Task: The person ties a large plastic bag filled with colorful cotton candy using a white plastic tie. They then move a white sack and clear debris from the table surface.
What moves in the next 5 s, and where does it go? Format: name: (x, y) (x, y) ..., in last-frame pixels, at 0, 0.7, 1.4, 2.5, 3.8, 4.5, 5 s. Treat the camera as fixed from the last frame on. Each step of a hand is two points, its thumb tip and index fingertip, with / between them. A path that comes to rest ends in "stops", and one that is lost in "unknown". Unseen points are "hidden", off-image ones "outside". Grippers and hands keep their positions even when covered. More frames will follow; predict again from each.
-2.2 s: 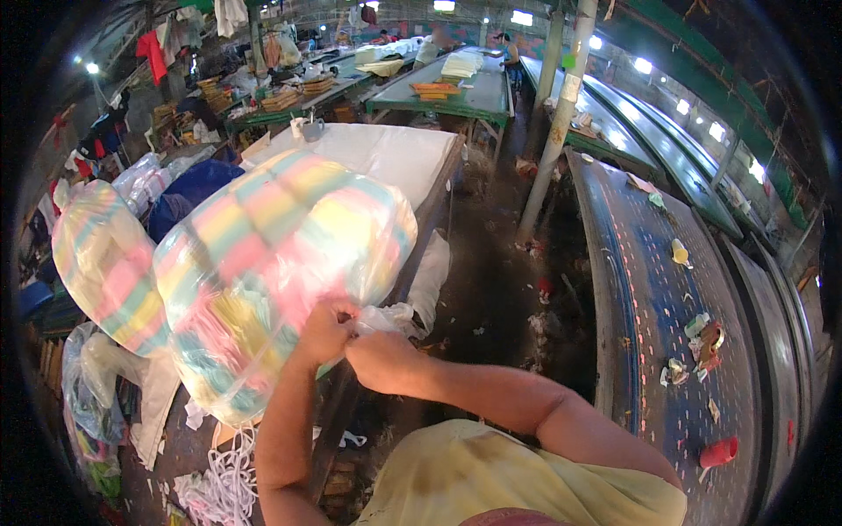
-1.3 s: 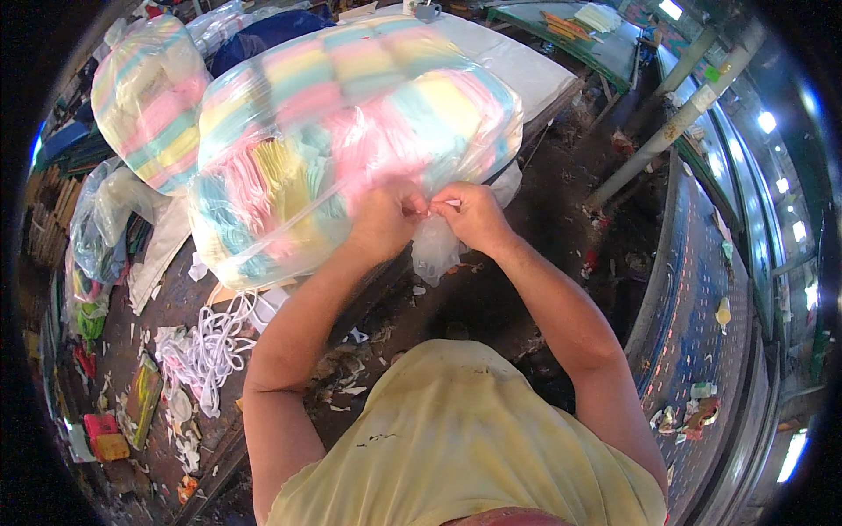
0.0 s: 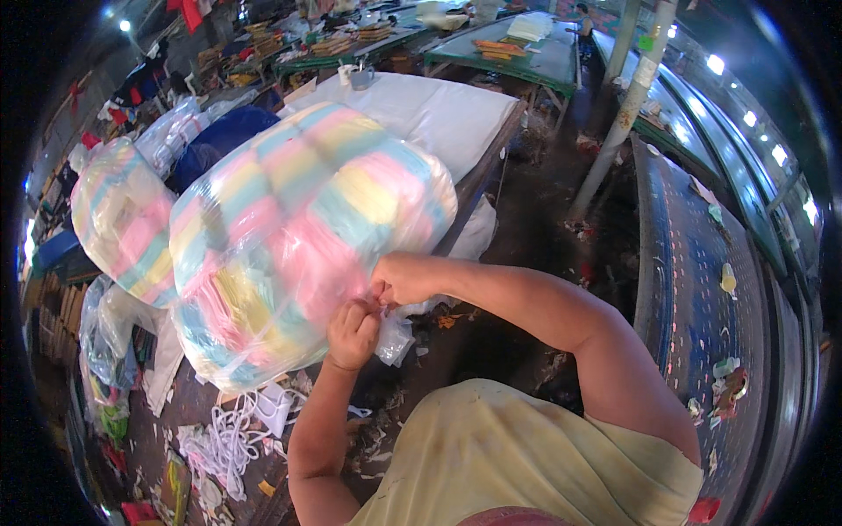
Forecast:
left hand: (375, 313)/(373, 320) (379, 303)/(375, 299) (383, 349)/(388, 325) (399, 347)/(399, 340) (567, 429)/(571, 429) (624, 420)/(626, 421) (645, 343)/(648, 345)
right hand: (386, 304)/(382, 303) (398, 281)/(398, 274) (394, 293)/(399, 294) (401, 298)/(412, 291) (415, 365)/(420, 377) (577, 271)/(557, 285) (596, 185)/(572, 203)

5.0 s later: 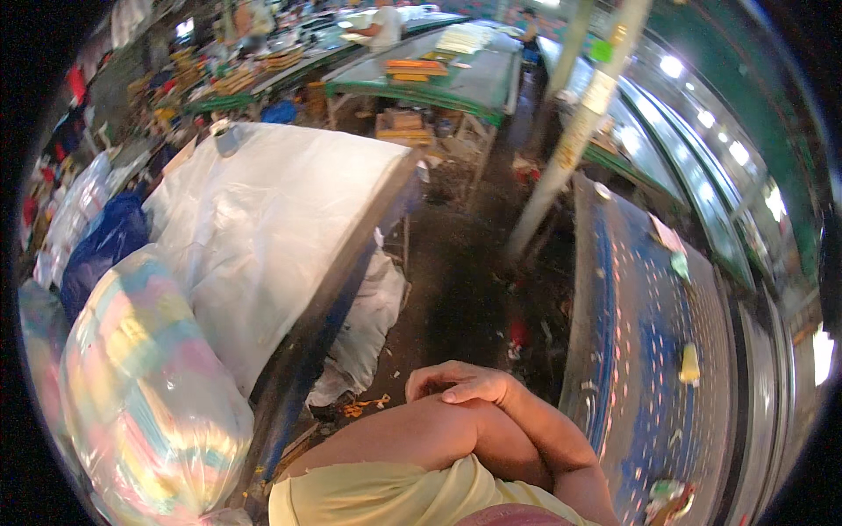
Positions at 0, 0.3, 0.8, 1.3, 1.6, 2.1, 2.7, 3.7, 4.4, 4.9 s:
left hand: (551, 503)/(556, 502) (557, 417)/(561, 416) (500, 202)/(506, 197) (350, 168)/(327, 166) (349, 171)/(327, 166) (345, 179)/(320, 175) (364, 166)/(339, 156) (460, 211)/(457, 216) (614, 335)/(632, 337) (611, 325)/(631, 329)
right hand: (451, 402)/(422, 402) (451, 307)/(454, 315) (522, 207)/(527, 214) (502, 168)/(506, 173) (469, 143)/(475, 148) (436, 158)/(441, 161) (406, 144)/(406, 146) (358, 132)/(357, 135) (380, 219)/(383, 216) (432, 387)/(434, 387)

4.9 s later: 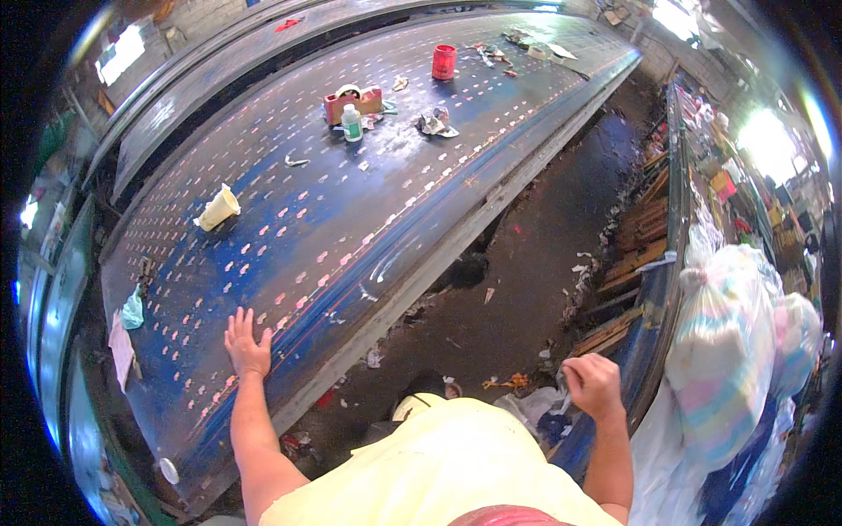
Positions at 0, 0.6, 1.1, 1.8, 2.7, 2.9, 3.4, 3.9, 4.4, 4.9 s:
red plastic jar: (445, 62) (445, 62) (445, 62) (445, 62) (479, 105) (508, 109) (583, 123) (636, 136) (671, 143) (692, 156)
small clear bottle: (351, 124) (351, 124) (351, 124) (351, 124) (351, 124) (351, 124) (331, 133) (436, 77) (520, 57) (606, 60)
left hand: (267, 333)/(248, 310) (268, 282)/(243, 290) (397, 194)/(370, 180) (413, 187)/(388, 184) (380, 161)/(341, 164) (352, 152)/(320, 158) (332, 147)/(307, 158) (421, 94)/(397, 88) (511, 67)/(497, 57) (601, 69)/(594, 58)
right hand: (568, 367)/(571, 366) (575, 216)/(578, 214) (532, 151)/(532, 146) (448, 89)/(455, 73) (484, 127)/(468, 113) (511, 135)/(501, 114) (575, 139)/(581, 119) (626, 144)/(637, 134) (662, 140)/(677, 142) (683, 146)/(698, 153)

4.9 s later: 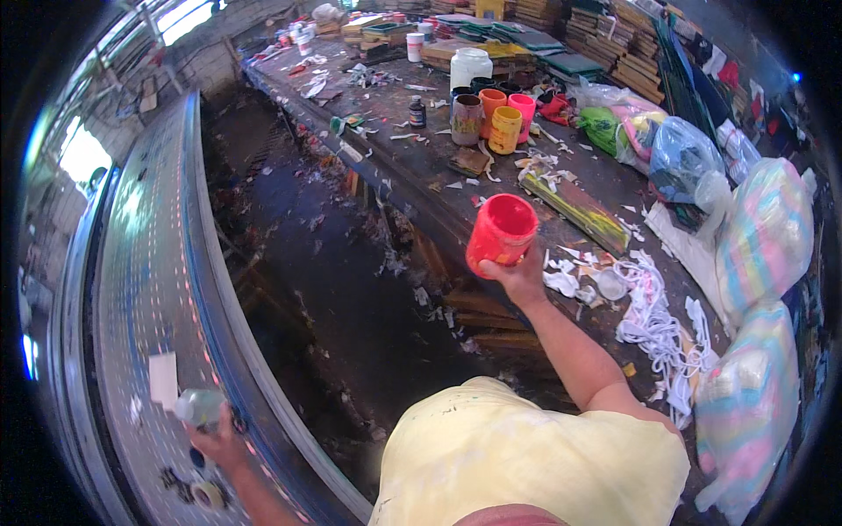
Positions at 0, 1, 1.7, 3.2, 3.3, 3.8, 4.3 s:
red plastic jar: (501, 235) (434, 124) stops
small clear bottle: (200, 408) (353, 103) (436, 106) hidden hidden hidden hidden
left hand: (222, 408)/(193, 406) (362, 122)/(360, 107) (433, 124)/(444, 115) (545, 412)/(565, 417) (551, 448)/(572, 457) outside (226, 488)/(209, 493)
right hand: (480, 264)/(510, 221) (422, 148)/(452, 135) (420, 212)/(441, 208) (361, 493)/(365, 506) (362, 499)/(365, 512) (272, 448)/(266, 460) (222, 417)/(209, 428)

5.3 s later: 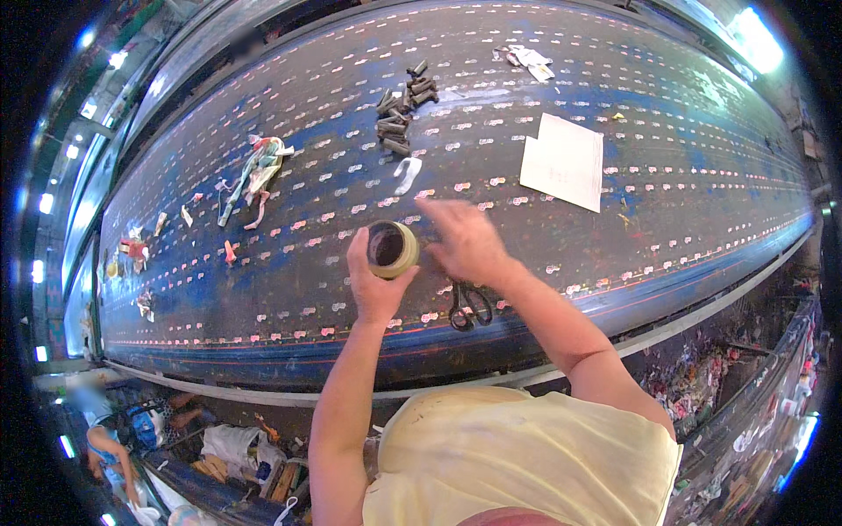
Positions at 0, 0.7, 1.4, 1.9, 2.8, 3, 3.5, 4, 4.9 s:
wide beige tape roll: (399, 252) (358, 289) (278, 520) (242, 504) (171, 470) (171, 494) (204, 518) (183, 513) (183, 513)
tape roll with blue core: (388, 247) (335, 285) outside (241, 513) (172, 478) (172, 501) (204, 523) (180, 517) (180, 517)
beige paper sheets: (563, 162) (566, 133) (229, 340) (218, 435) (147, 422) (139, 416) (136, 444) (167, 491) (167, 491)
left hand: (413, 271)/(360, 231) (379, 291)/(320, 284) (279, 513)/outside (243, 499)/(242, 517) (167, 467)/(173, 485) (162, 488)/(172, 505) (193, 509)/(202, 524) (175, 509)/(181, 518) (115, 387)/(115, 388)
right hand: (436, 247)/(427, 204) (551, 149)/(546, 136) (243, 302)/(234, 290) (207, 406)/(202, 404) (137, 403)/(136, 405) (131, 399)/(130, 402) (130, 437)/(129, 439) (152, 450)/(154, 456) (127, 379)/(129, 375)

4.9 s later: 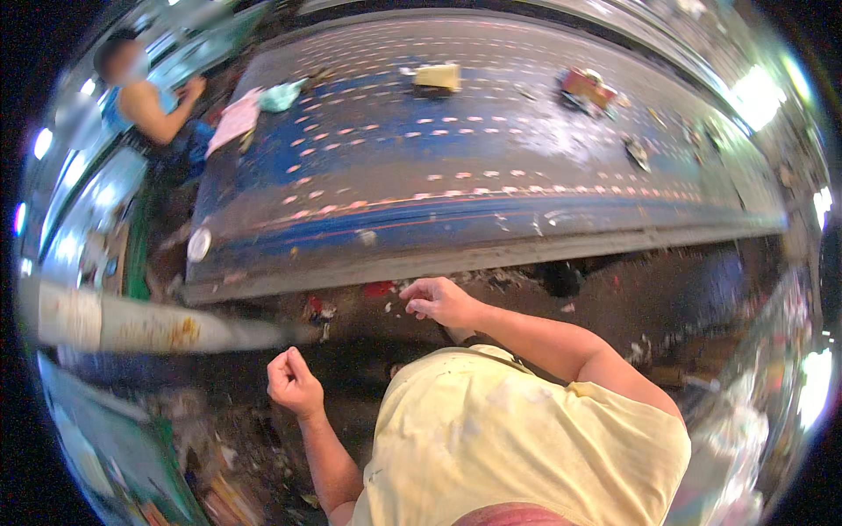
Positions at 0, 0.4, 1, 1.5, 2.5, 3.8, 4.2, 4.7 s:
red tape dispenser: (588, 91) (588, 91) (588, 91) (588, 91) (575, 98) (327, 295) (244, 392) (168, 435)
left hand: (292, 349)/(290, 352) (398, 256)/(378, 223) (485, 215)/(483, 183) (499, 209)/(493, 180) (455, 265)/(440, 252) (345, 397)/(332, 398) (305, 449)/(297, 451) (264, 491)/(258, 506)
right hand: (409, 305)/(403, 297) (511, 255)/(506, 244) (571, 221)/(569, 210) (592, 179)/(592, 167) (588, 110)/(599, 97) (361, 284)/(335, 249) (246, 377)/(229, 356) (171, 429)/(154, 413)

